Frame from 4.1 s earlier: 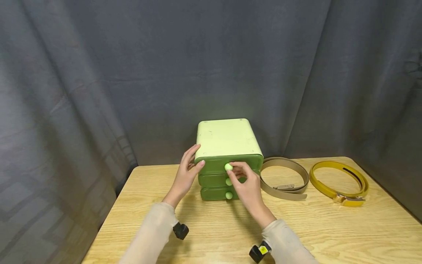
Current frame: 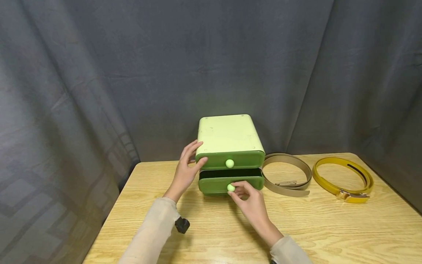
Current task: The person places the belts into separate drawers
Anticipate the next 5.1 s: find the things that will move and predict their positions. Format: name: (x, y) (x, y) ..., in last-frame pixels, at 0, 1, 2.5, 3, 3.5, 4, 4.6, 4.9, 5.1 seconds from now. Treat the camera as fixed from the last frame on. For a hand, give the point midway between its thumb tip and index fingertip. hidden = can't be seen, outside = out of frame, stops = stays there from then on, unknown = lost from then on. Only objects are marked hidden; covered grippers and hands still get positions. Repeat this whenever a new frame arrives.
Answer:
green middle drawer with round knob: (231, 181) (231, 184) (232, 190) (234, 192) (234, 194) (233, 195) (233, 196) stops
right hand: (232, 192) (232, 201) (235, 215) (236, 219) (235, 222) (235, 226) (235, 231) (236, 234) (237, 235)

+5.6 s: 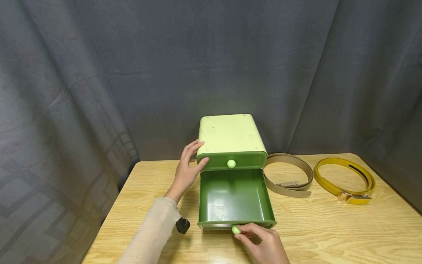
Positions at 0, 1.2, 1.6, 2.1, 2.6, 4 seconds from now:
right hand: (238, 237) (252, 235) (270, 228) (288, 217) (289, 208) unknown

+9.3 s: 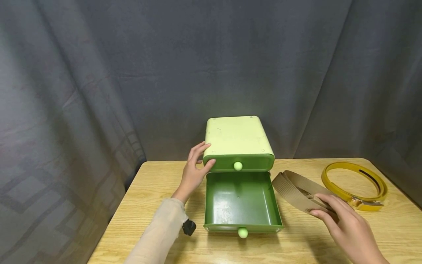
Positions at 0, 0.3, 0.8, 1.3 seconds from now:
right hand: (316, 205) (316, 208) (315, 216) unknown

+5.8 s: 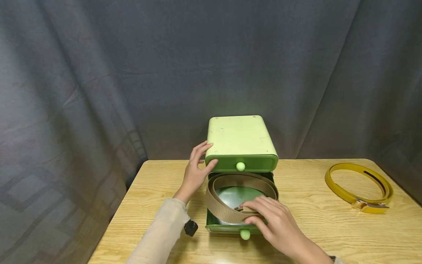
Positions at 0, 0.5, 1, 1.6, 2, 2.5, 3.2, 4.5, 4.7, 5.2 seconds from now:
right hand: (245, 217) (244, 215) (242, 215) (244, 218) (246, 220) (248, 223) (248, 226) (256, 218) (258, 225) (256, 241)

